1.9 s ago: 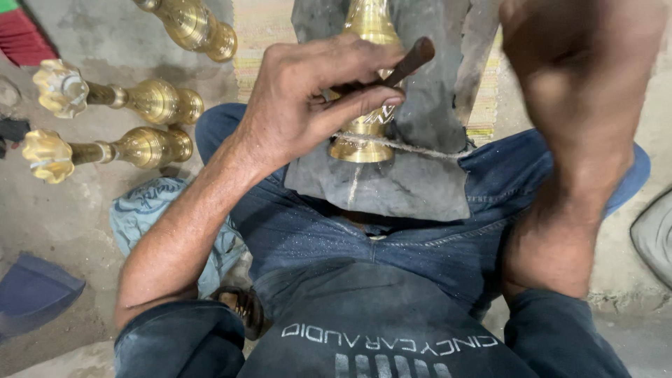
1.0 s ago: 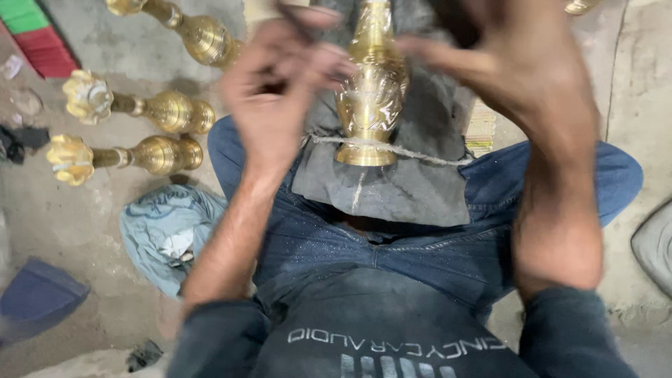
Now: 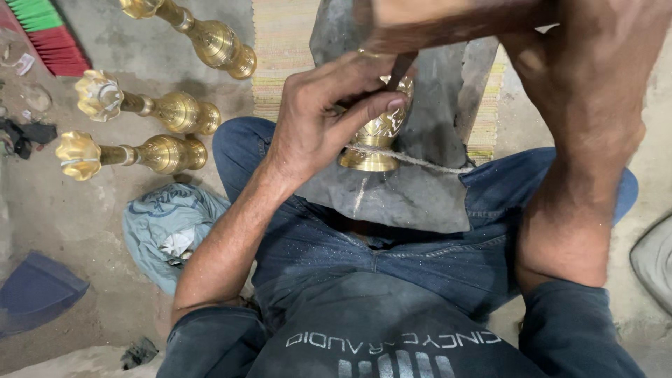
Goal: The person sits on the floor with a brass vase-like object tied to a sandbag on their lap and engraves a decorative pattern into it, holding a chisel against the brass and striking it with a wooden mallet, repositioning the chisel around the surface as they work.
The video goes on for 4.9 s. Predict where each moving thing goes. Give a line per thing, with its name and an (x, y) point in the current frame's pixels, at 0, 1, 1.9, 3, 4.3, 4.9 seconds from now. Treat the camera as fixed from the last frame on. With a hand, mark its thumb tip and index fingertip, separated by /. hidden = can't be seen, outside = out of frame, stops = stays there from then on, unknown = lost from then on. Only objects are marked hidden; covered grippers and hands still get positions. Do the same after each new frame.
dark metal chisel: (398, 73) (398, 72) (396, 79) (393, 73) (380, 78) (377, 68)
wooden block mallet: (467, 19) (479, 24) hidden hidden (432, 32) (423, 31)
left hand: (397, 106)/(401, 66) (398, 107)/(395, 72) (396, 107)/(390, 65) (398, 101)/(386, 64) (389, 98)/(375, 68) (388, 95)/(376, 60)
right hand: (496, 26)/(533, 17) (500, 46)/(524, 50) (527, 39)/(541, 57) (521, 29)/(538, 30) (515, 26)/(530, 21) (509, 27)/(521, 20)

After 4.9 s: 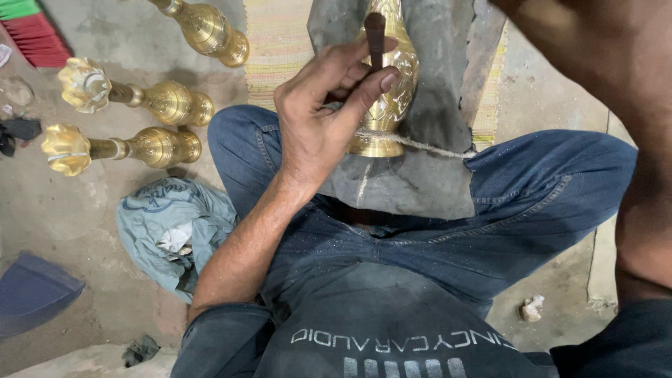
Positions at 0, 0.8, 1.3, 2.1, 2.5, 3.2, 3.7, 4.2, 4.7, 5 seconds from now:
dark metal chisel: (376, 50) (373, 56) (366, 57) (365, 60) (367, 70) (462, 151) (364, 78) (369, 75) (371, 89) (371, 87)
wooden block mallet: (421, 11) (408, 10) (380, 15) hidden hidden (400, 13) (423, 13) (461, 10) (428, 37) (431, 32)
left hand: (387, 80)/(375, 42) (385, 79)/(369, 39) (382, 82)/(369, 48) (382, 82)/(363, 51) (382, 90)/(363, 64) (433, 146)/(438, 129) (382, 95)/(363, 73) (381, 94)/(366, 63) (383, 98)/(367, 70) (380, 99)/(366, 73)
right hand: (511, 5)/outside (503, 17)/(521, 7) (497, 20)/(517, 8) (496, 20)/(519, 5) (489, 21)/(515, 4) (391, 85)/outside (481, 31)/outside (516, 37)/(558, 3) (519, 43)/(549, 10) (526, 46)/(552, 13)

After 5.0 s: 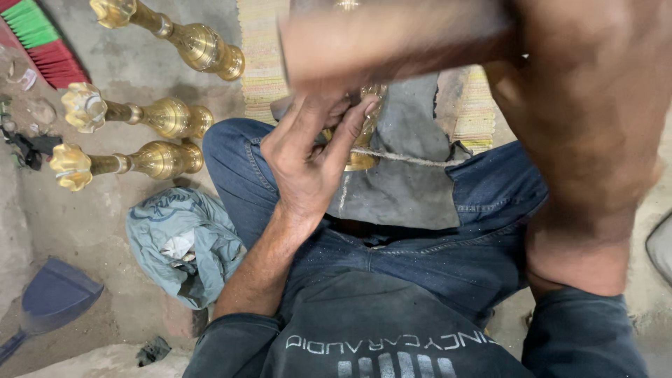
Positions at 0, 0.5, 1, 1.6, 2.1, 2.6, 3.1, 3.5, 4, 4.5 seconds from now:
dark metal chisel: (355, 97) (352, 87) (352, 89) (353, 90) (350, 94) (351, 99) (353, 104) (331, 110) (302, 118) (272, 127)
wooden block mallet: (410, 40) (439, 20) (403, 52) (426, 29) (409, 39) (407, 58) (401, 50) (396, 66) (395, 59) (431, 27)
left hand: (365, 108)/(348, 83) (365, 105)/(346, 76) (363, 109)/(346, 82) (364, 109)/(347, 83) (365, 108)/(345, 89) (364, 114)/(346, 94) (363, 112)/(344, 93) (357, 120)/(344, 104) (364, 115)/(345, 98) (314, 118)/(290, 100)
right hand: (509, 49)/(530, 15) (513, 47)/(521, 12) (518, 45)/(517, 11) (526, 50)/(511, 16) (532, 50)/(506, 15) (532, 55)/(500, 20) (538, 56)/(506, 22) (516, 58)/(498, 15) (494, 62)/(503, 11) (401, 75)/outside

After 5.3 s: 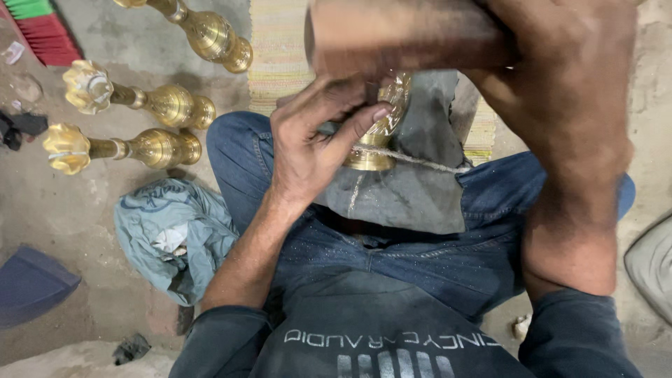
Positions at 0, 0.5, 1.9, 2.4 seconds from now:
dark metal chisel: (372, 92) hidden (416, 141) (360, 98)
wooden block mallet: (420, 36) (430, 62) (389, 30) (418, 43)
left hand: (385, 119)/(375, 95) (384, 123)/(384, 103) (421, 160)/(422, 139) (375, 108)/(356, 96)
right hand: (480, 51)/(502, 5) (521, 51)/(530, 19) (395, 89)/(415, 15) (493, 55)/(495, 13)

